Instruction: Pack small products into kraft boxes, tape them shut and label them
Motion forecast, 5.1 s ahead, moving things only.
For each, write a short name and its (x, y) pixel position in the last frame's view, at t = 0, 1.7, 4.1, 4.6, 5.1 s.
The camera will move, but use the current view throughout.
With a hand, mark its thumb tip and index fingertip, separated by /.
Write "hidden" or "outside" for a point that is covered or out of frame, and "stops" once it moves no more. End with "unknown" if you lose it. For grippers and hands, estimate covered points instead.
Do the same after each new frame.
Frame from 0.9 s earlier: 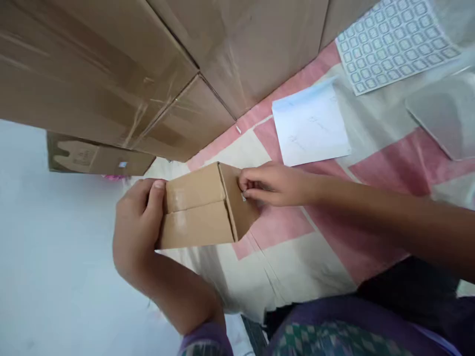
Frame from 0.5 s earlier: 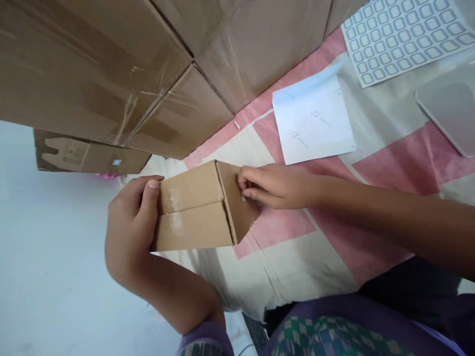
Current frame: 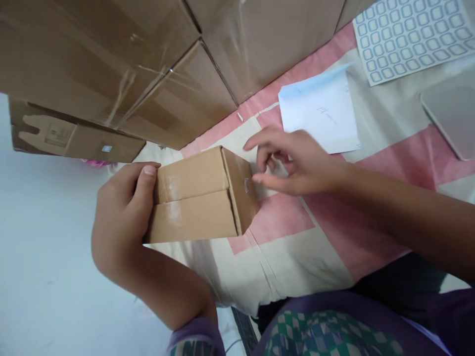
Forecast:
kraft cardboard box: (73, 135) (73, 135) (257, 275) (294, 302) (325, 355)
pink and blue wipes pack: hidden hidden hidden (250, 190) (135, 201)
left hand: (149, 170)/(162, 177) (213, 152)/(213, 147) unknown

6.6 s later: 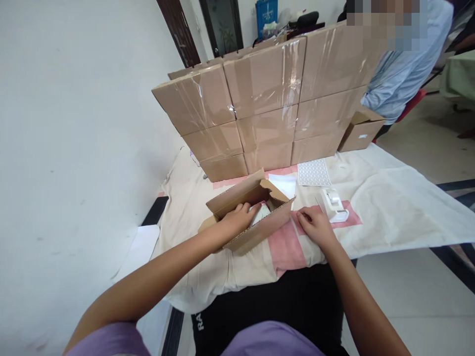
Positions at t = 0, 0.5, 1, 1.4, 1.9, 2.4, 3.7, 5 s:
kraft cardboard box: (249, 216) (247, 221) (246, 218) (244, 220) (246, 219) (246, 219) (250, 225) (234, 223)
pink and blue wipes pack: hidden (265, 219) (244, 215) stops
right hand: (298, 214)/(297, 218) (287, 222)/(279, 211) (308, 223)/(297, 199) (282, 215)/(290, 197) (277, 217)/(278, 190) (280, 214)/(269, 207) (309, 215)/(305, 206) (340, 198)/(355, 201)

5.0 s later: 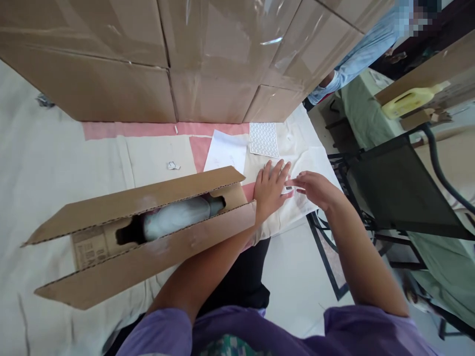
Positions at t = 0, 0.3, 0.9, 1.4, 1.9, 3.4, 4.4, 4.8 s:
kraft cardboard box: (152, 235) (152, 235) (152, 235) (152, 235) (152, 235) (177, 216) (174, 210) (176, 208)
strip of clear tape: hidden hidden hidden hidden (286, 199) (186, 326) (181, 214) (183, 212)
left hand: (291, 190)/(289, 164) (291, 191)/(288, 162) (287, 193)/(287, 164) (287, 192)/(287, 166) (285, 194)/(286, 167) (189, 306)/(146, 298) (190, 212)/(168, 182) (189, 209)/(166, 179)
right hand: (295, 176)/(303, 180) (293, 186)/(309, 185) (286, 196)/(295, 202) (284, 198)/(287, 201) (285, 199)/(287, 206) (227, 213)/(241, 174) (217, 208)/(206, 206) (216, 209)/(208, 207)

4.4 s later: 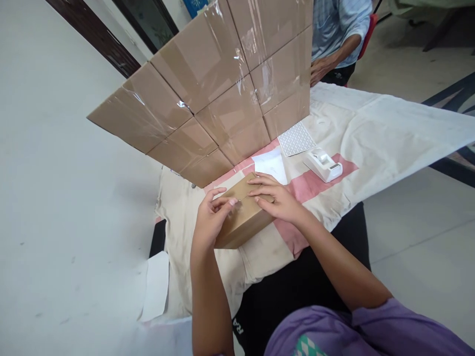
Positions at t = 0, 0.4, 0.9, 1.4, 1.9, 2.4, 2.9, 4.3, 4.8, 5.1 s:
strip of clear tape: (235, 203) (236, 203) (234, 208) (226, 212) (229, 209) (227, 210) (225, 208) (234, 202) stops
left hand: (236, 198)/(227, 191) (237, 199)/(226, 190) (228, 200)/(225, 193) (212, 198)/(214, 195) (230, 211)/(224, 189) (225, 208)/(217, 196) (222, 205)/(215, 196) (232, 198)/(226, 193) (241, 205)/(238, 192) (240, 201)/(232, 187)

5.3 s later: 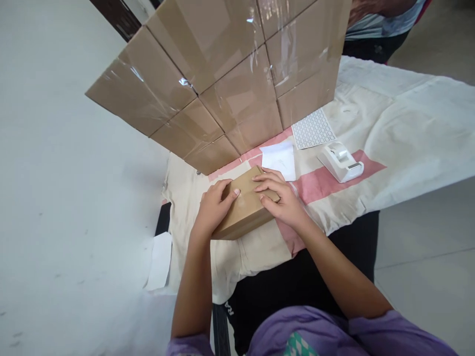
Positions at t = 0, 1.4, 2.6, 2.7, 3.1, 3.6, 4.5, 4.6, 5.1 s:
kraft cardboard box: (241, 203) (206, 193) stops
folded white sheet with a few labels: (278, 161) (279, 161) (274, 182) (275, 183) (283, 186) (283, 191) (281, 188) (282, 189) (286, 190)
strip of clear tape: (238, 192) (215, 194) stops
left hand: (237, 189)/(236, 183) (291, 194)/(266, 177) (270, 184)/(264, 178) (269, 183)/(262, 177) (266, 180)/(269, 185) (268, 180)/(272, 179) (273, 185)/(268, 170) (275, 186)/(268, 171) (275, 186)/(275, 182)
right hand: (260, 196)/(256, 196) (280, 152)/(277, 156) (278, 172)/(272, 176) (280, 172)/(275, 176) (276, 167)/(275, 168) (274, 175)/(280, 177) (271, 172)/(280, 177) (272, 173)/(281, 178) (273, 173)/(283, 177)

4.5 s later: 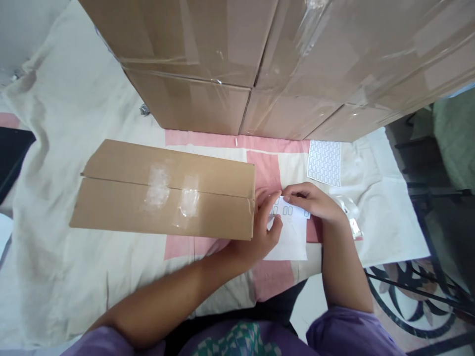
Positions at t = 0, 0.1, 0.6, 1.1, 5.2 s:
folded white sheet with a few labels: (286, 227) (287, 229) (291, 231) (288, 214) (299, 207)
left hand: (277, 215)/(281, 194) (278, 217)/(280, 194) (279, 218)/(280, 211) (279, 213)/(278, 223) unknown
right hand: (283, 198)/(285, 206) (283, 198)/(286, 208) (283, 198)/(289, 208) (293, 173)/(294, 165) (247, 219)/(247, 222)

